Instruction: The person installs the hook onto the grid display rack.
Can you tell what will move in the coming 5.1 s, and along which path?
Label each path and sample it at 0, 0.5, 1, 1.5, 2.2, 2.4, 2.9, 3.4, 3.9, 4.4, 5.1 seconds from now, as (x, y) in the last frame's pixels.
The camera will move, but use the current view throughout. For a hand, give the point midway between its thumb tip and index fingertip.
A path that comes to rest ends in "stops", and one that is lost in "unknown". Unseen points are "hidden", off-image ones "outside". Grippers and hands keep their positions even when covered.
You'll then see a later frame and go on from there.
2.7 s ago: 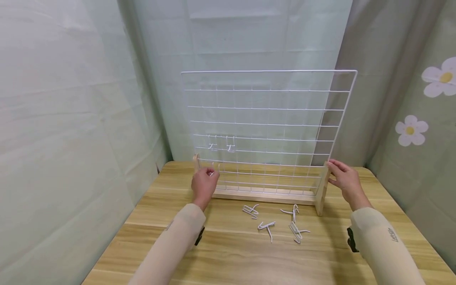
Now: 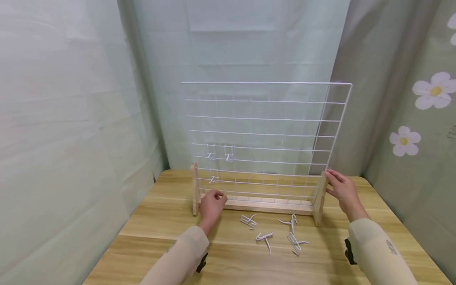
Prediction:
left hand: (216, 198) (227, 203) (235, 212) (235, 214) (232, 214) (232, 215) (233, 220) stops

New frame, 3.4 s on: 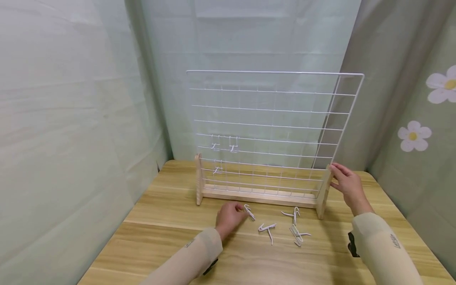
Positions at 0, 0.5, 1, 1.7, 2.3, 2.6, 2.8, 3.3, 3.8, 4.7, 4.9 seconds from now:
white wire hook: (249, 212) (249, 212) (249, 211) (247, 211) (243, 205) (241, 204) (241, 203) (237, 196) (235, 190) (232, 176) (231, 171)
left hand: (238, 213) (240, 215) (241, 216) (239, 214) (236, 210) (234, 208) (233, 207) (231, 200) (228, 192) (226, 176) (226, 173)

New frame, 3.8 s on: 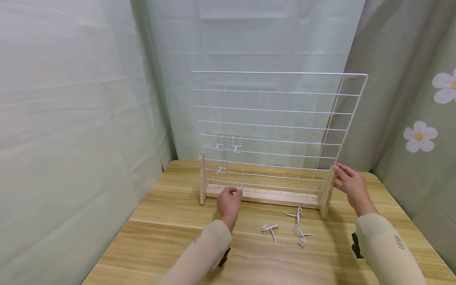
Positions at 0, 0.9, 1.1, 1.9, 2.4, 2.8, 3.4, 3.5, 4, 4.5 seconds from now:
white wire hook: (238, 190) (235, 176) (234, 171) stops
left hand: (231, 192) (229, 176) (229, 173) (229, 170) (229, 171) (230, 178) (228, 186) (227, 187) (217, 187) (203, 184)

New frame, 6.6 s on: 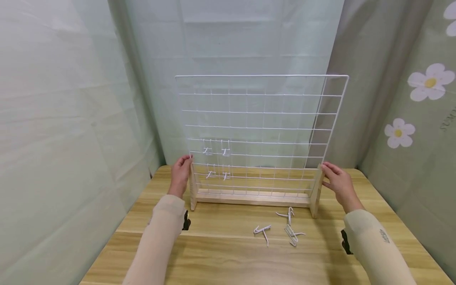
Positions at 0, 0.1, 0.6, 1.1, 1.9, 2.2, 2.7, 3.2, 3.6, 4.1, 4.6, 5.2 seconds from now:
right hand: (315, 165) (315, 165) (317, 164) (317, 165) (302, 188) (282, 195) (266, 211) (261, 226) (258, 230) (253, 228) stops

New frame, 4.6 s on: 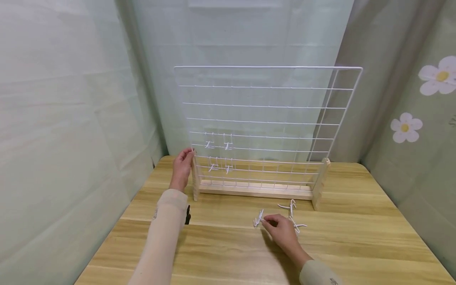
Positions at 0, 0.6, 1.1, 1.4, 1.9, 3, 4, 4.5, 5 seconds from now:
white wire hook: (259, 219) (259, 218) (259, 218) (259, 218) (259, 218) (265, 205) (292, 173) (298, 156) (297, 145)
right hand: (256, 222) (256, 221) (255, 222) (254, 222) (253, 222) (258, 209) (285, 177) (291, 159) (290, 148)

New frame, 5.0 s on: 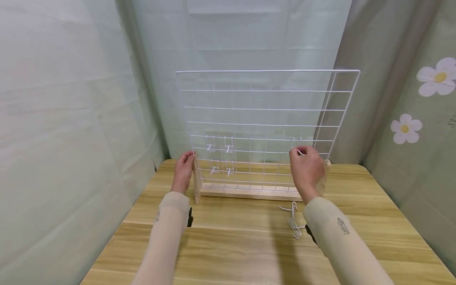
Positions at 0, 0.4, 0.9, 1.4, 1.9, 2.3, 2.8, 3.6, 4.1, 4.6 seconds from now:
right hand: (290, 150) (288, 148) (285, 152) (283, 167) (281, 175) (282, 180) (283, 190) (288, 203) (291, 212) (293, 220)

